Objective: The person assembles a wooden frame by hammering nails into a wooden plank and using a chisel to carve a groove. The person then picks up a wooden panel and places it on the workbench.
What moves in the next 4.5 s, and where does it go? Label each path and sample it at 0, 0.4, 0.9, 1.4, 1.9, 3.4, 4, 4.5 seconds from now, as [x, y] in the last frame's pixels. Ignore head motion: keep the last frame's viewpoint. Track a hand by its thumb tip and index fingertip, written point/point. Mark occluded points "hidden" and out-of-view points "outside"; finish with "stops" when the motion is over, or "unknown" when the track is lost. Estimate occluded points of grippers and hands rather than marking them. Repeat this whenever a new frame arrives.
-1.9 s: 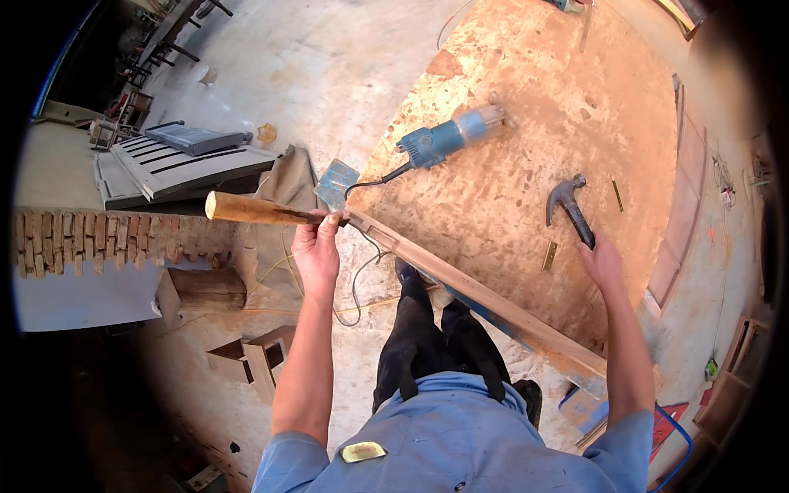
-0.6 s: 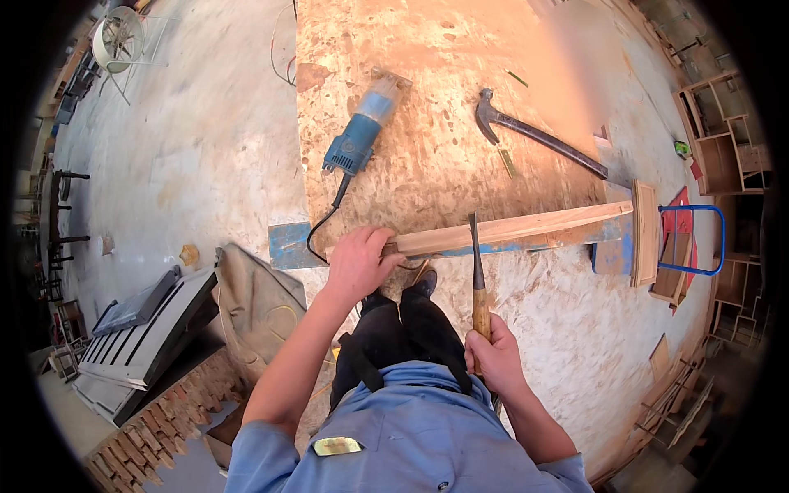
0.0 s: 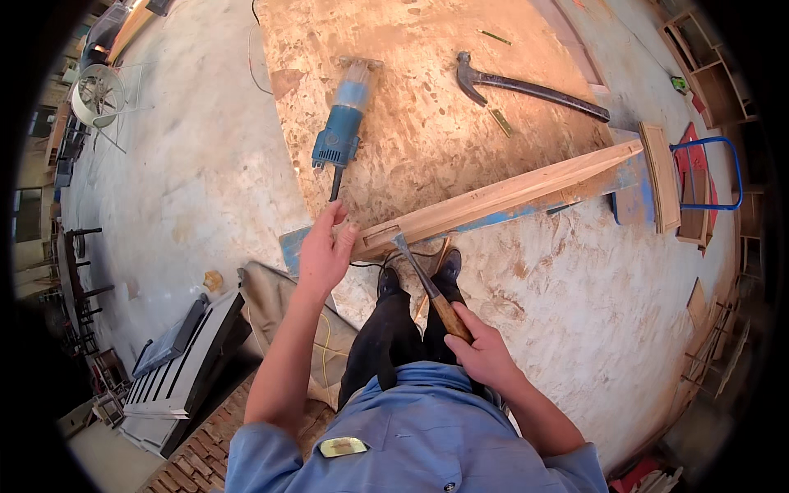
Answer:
wood-handled chisel: [432, 290] [412, 295] [402, 296] [388, 291] [401, 296] [419, 293] [411, 294] [419, 284]
left hand: [352, 224]/[334, 202] [379, 264]/[353, 224] [382, 261]/[353, 225] [375, 255]/[355, 229] [369, 258]/[356, 233] [377, 251]/[367, 233] [377, 258]/[367, 238] [386, 254]/[373, 235]
right hand: [448, 338]/[453, 307] [421, 340]/[426, 305] [411, 341]/[418, 310] [384, 330]/[398, 302] [401, 335]/[408, 308] [423, 336]/[432, 305] [416, 339]/[426, 311] [418, 322]/[424, 299]

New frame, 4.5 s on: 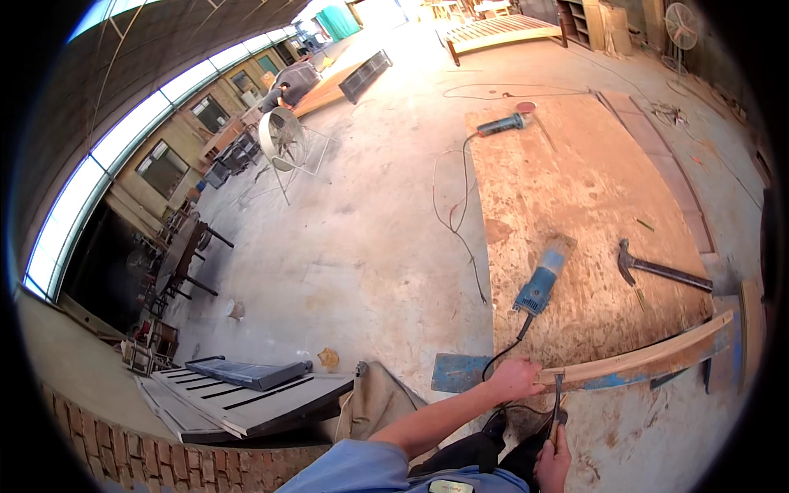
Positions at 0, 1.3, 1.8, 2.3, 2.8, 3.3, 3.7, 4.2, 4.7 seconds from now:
wood-handled chisel: [556, 415] [597, 407] [605, 387] [601, 399] [562, 420] [543, 422] [545, 422] [541, 420] [530, 417]
left hand: [539, 388]/[533, 372] [546, 377]/[548, 370] [546, 377]/[544, 370] [494, 329]/[485, 326] [524, 365]/[518, 360] [532, 393]/[521, 364] [532, 390]/[523, 368] [530, 390]/[526, 372] [520, 385]/[523, 370]
right hand: [545, 444]/[554, 428] [590, 436]/[597, 419] [603, 420]/[608, 402] [595, 434]/[604, 418] [554, 460]/[569, 434] [535, 460]/[549, 435] [537, 458]/[551, 435] [530, 454]/[546, 433] [515, 451]/[532, 432]

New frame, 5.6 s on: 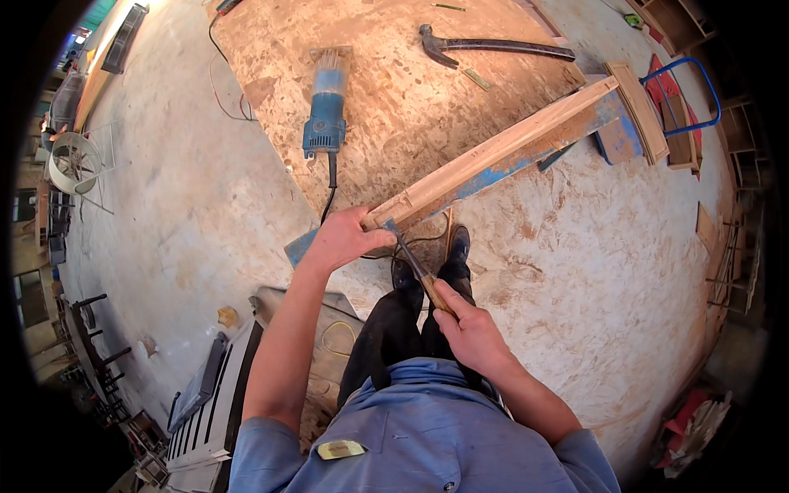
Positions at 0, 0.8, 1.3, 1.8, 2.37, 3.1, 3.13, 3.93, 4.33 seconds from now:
wood-handled chisel: [420, 271] [411, 262] [418, 265] [412, 266] [436, 197] [375, 130] [370, 128] [338, 171] [270, 106]
long curved wooden plank: [486, 150] [486, 146] [486, 147] [495, 151] [501, 148] [496, 150] [496, 150] [496, 150] [503, 146]
left hand: [392, 239]/[380, 216] [388, 230]/[371, 215] [378, 235]/[371, 214] [386, 233]/[375, 216] [383, 231]/[364, 197] [314, 247]/[287, 213] [316, 251]/[290, 210] [314, 201]/[316, 206] [361, 230]/[348, 221]
right hand: [437, 314]/[438, 282] [421, 302]/[426, 272] [437, 306]/[438, 274] [427, 305]/[431, 277] [442, 251]/[445, 245] [401, 183]/[406, 157] [394, 178]/[396, 147] [357, 197]/[369, 198] [300, 134]/[298, 133]

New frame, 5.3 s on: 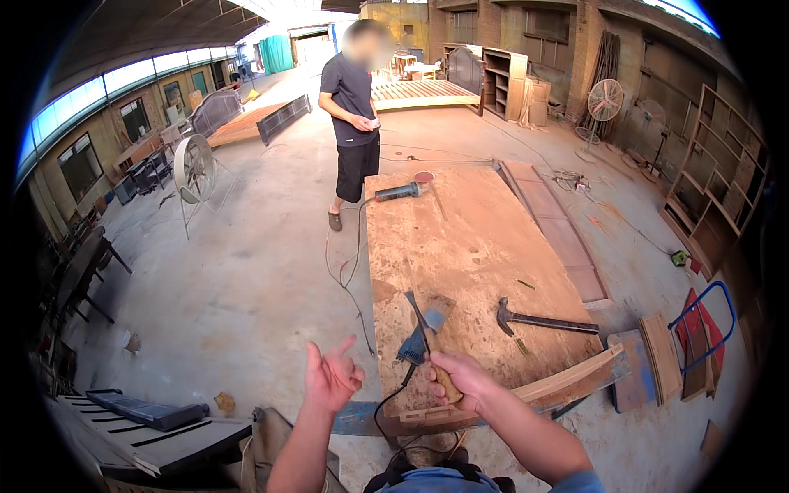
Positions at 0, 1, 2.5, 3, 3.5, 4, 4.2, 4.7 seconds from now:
wood-handled chisel: [432, 345] [482, 426] [479, 455] [467, 453] [466, 453] [464, 454] [463, 457] [447, 455]
long curved wooden plank: [518, 397] [527, 395] [532, 395] [532, 394] [532, 395] [533, 392] [524, 395] [516, 396]
left hand: [306, 341]/[349, 335] [425, 434]/[424, 425] [427, 408]/[425, 402] [428, 422]/[424, 405] [428, 424]/[425, 402] [425, 424]/[424, 400] [418, 422]/[418, 403] [426, 427]/[421, 401]
right hand: [430, 356]/[431, 365] [472, 451]/[472, 453] [460, 487]/[464, 478] [457, 484]/[466, 471] [452, 485]/[465, 470] [448, 487]/[467, 470] [448, 491]/[465, 474] [440, 490]/[451, 473]

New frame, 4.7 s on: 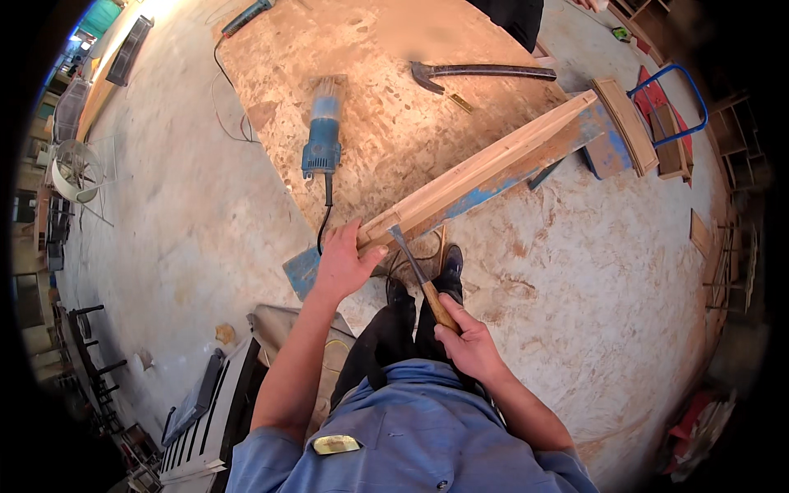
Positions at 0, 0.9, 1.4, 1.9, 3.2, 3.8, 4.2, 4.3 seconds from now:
left hand: [380, 251]/[358, 219] [399, 246]/[367, 238] [393, 245]/[367, 237] [394, 241]/[367, 235] [399, 237]/[369, 231] stops
right hand: [437, 331]/[440, 301] [436, 319]/[440, 293] [427, 319]/[433, 293] [431, 311]/[434, 283] [444, 309]/[447, 285] [452, 304]/[453, 281] [445, 303]/[447, 279] [439, 301]/[441, 277]

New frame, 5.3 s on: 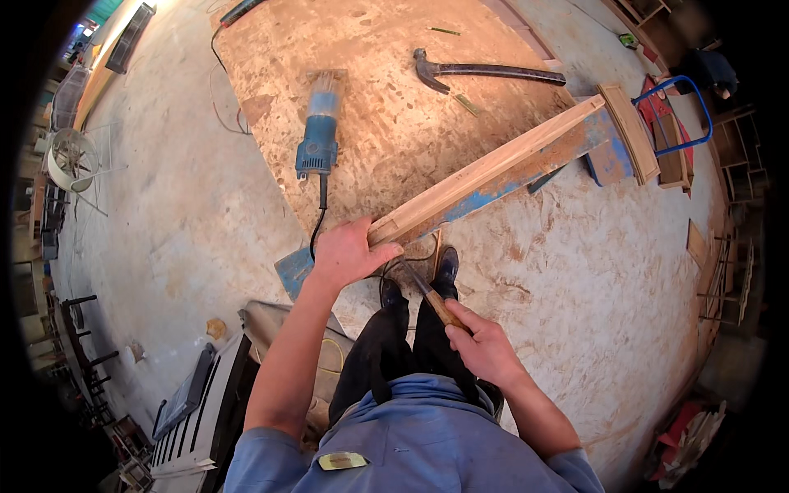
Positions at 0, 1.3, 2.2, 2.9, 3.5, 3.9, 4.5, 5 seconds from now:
wood-handled chisel: [430, 293] [422, 280] [426, 278] [414, 283] [417, 284] [409, 278] [422, 277] [417, 274]
left hand: [395, 251]/[371, 224] [396, 244]/[363, 243] [393, 248]/[368, 234] [393, 246]/[363, 239] [383, 257]/[370, 227] [387, 256]/[360, 239] [380, 253]/[364, 234] [376, 250]/[361, 237]
right hand: [449, 329]/[449, 303] [435, 321]/[440, 297] [444, 315]/[443, 290] [427, 319]/[430, 296] [437, 321]/[437, 298] [423, 317]/[426, 293] [441, 315]/[443, 292] [433, 312]/[437, 286]

